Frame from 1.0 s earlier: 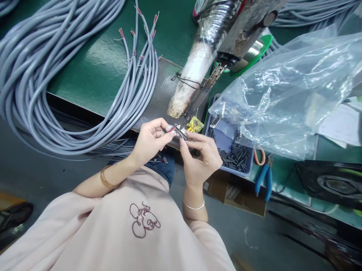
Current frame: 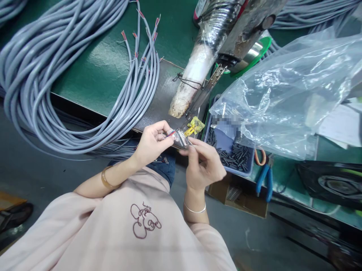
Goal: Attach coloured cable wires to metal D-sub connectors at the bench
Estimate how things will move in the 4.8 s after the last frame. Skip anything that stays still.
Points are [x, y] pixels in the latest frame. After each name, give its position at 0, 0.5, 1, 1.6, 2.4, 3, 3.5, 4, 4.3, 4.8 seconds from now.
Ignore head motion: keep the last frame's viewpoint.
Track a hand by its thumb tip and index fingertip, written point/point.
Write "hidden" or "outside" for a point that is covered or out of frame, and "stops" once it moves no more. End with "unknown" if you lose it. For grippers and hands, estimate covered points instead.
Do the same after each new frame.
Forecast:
metal D-sub connector: [182, 138] [182, 137] [184, 132] [183, 134] [185, 150] [174, 156] [177, 154] [176, 154] [175, 152] [169, 159]
grey cable with coloured wires: [169, 136] [170, 135] [170, 131] [170, 132] [168, 147] [168, 151] [169, 154] [168, 157] [167, 158] [158, 162]
left hand: [178, 139]/[170, 138] [177, 138]/[170, 138] [179, 135]/[172, 134] [177, 137]/[171, 137] [177, 151]/[176, 147] [174, 160]/[170, 150] [179, 163]/[172, 153] [178, 162]/[170, 156] [176, 161]/[168, 157] [163, 162]/[162, 164]
right hand: [190, 147]/[189, 147] [184, 145]/[184, 148] [185, 140]/[184, 145] [185, 142]/[185, 147] [187, 152]/[188, 158] [220, 179]/[212, 176] [178, 155]/[174, 156] [184, 154]/[182, 153] [173, 165]/[170, 164] [159, 171]/[154, 172]

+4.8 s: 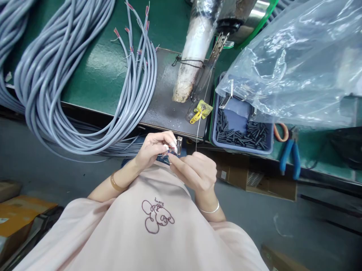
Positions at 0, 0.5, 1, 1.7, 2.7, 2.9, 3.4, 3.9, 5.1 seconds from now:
metal D-sub connector: [179, 145] [187, 134] [187, 133] [187, 123] [188, 117] [187, 116] [188, 115] [187, 114] [183, 135]
grey cable with coloured wires: [169, 151] [173, 135] [175, 134] [177, 125] [177, 119] [176, 118] [176, 119] [176, 118] [173, 130]
left hand: [173, 148]/[173, 151] [182, 139]/[170, 138] [184, 139]/[171, 138] [187, 128]/[176, 130] [186, 120]/[176, 123] [187, 119]/[175, 122] [185, 120]/[177, 123] [187, 119]/[176, 122] [179, 134]/[175, 128]
right hand: [172, 159]/[166, 160] [228, 152]/[238, 149] [193, 147]/[193, 148] [192, 131]/[192, 138] [190, 126]/[191, 133] [190, 124]/[192, 131] [189, 123]/[191, 130] [190, 124]/[191, 131] [188, 133]/[189, 140]

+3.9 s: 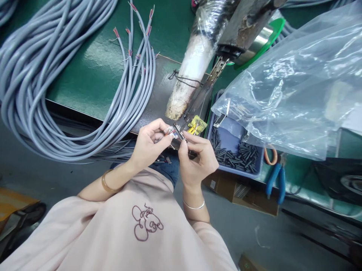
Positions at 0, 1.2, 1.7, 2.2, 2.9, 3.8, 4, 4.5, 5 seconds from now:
metal D-sub connector: [179, 132] [173, 152] [171, 150] [172, 152] [172, 153] [172, 149] [175, 149] [177, 136] [178, 131]
grey cable with coloured wires: [167, 134] [163, 147] [164, 152] [164, 153] [165, 153] [160, 147] [163, 148] [166, 137] [166, 134]
left hand: [178, 137]/[167, 138] [168, 152]/[165, 145] [170, 160]/[165, 152] [173, 160]/[166, 153] [175, 160]/[166, 152] [172, 153]/[163, 147] [172, 156]/[162, 148] [177, 144]/[163, 142] [178, 139]/[165, 137]
right hand: [182, 141]/[181, 149] [179, 151]/[179, 158] [176, 152]/[173, 147] [176, 153]/[174, 155] [173, 154]/[172, 153] [193, 164]/[195, 166] [180, 155]/[180, 159] [181, 147]/[179, 154] [184, 142]/[182, 148]

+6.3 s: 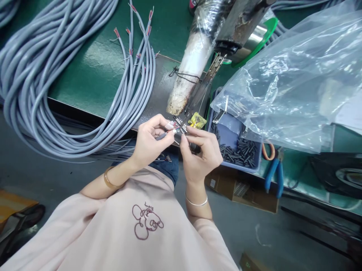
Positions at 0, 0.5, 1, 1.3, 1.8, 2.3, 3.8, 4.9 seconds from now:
metal D-sub connector: [180, 125] [180, 128] [177, 130] [177, 128] [178, 125] [179, 129] [152, 178] [181, 131]
grey cable with coloured wires: [167, 131] [167, 133] [166, 133] [166, 132] [167, 132] [166, 136] [128, 171] [169, 133]
yellow clip with pad: [197, 121] [197, 121] [197, 121] [197, 121] [197, 121] [197, 121] [181, 133] [194, 125]
left hand: [175, 134]/[168, 132] [176, 136]/[167, 134] [178, 139]/[166, 136] [178, 138]/[167, 138] [177, 135]/[169, 134] [174, 137]/[171, 137] [138, 178]/[126, 169] [181, 137]/[170, 135]
right hand: [182, 135]/[182, 140] [182, 138]/[182, 144] [184, 137]/[184, 144] [181, 137]/[181, 143] [182, 134]/[182, 141] [184, 136]/[183, 142] [181, 141]/[186, 152] [184, 141]/[184, 148]

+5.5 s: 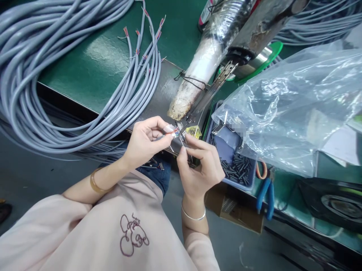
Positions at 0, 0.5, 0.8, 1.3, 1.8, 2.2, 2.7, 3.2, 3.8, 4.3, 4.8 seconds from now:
grey cable with coloured wires: [168, 132] [167, 135] [165, 137] [165, 139] [166, 137] [166, 135] [164, 139] [163, 137] [163, 137] [162, 141] [163, 138]
left hand: [178, 139]/[168, 135] [176, 140]/[166, 138] [177, 144]/[167, 139] [177, 146]/[166, 144] [174, 142]/[168, 140] [174, 142]/[167, 140] [174, 143]/[166, 140] [172, 138]/[167, 139] [172, 138]/[168, 139] [172, 141]/[169, 139] [171, 139]/[168, 141]
right hand: [182, 147]/[182, 154] [181, 148]/[181, 156] [180, 150]/[179, 154] [181, 149]/[181, 154] [182, 144]/[182, 150] [181, 145]/[181, 151] [181, 145]/[180, 150] [180, 142]/[181, 148] [179, 141]/[180, 146] [180, 144]/[181, 151] [179, 141]/[179, 147]

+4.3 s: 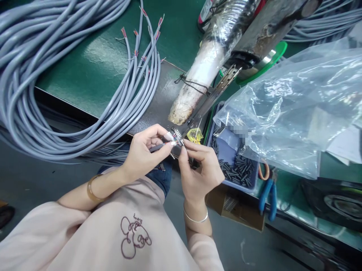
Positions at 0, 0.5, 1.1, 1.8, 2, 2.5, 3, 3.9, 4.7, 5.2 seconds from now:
metal D-sub connector: [178, 137] [178, 134] [181, 134] [178, 137] [180, 136] [181, 135] [180, 136] [181, 135] [180, 144] [181, 164]
grey cable with coloured wires: [163, 145] [164, 142] [165, 142] [165, 141] [167, 141] [165, 142] [165, 143] [166, 141] [164, 149] [160, 162]
left hand: [174, 146]/[171, 143] [173, 143]/[169, 146] [174, 143]/[171, 145] [173, 146]/[167, 144] [175, 144]/[167, 142] [175, 142]/[171, 144] [174, 144]/[169, 145] [175, 143]/[171, 143] [173, 153]/[169, 153] [170, 169]/[173, 156]
right hand: [181, 148]/[182, 155] [181, 145]/[181, 152] [181, 146]/[182, 153] [210, 173]/[221, 166] [191, 155]/[193, 154] [182, 150]/[183, 152] [182, 150]/[183, 154] [183, 149]/[184, 157] [184, 156]/[187, 160] [183, 158]/[188, 168]

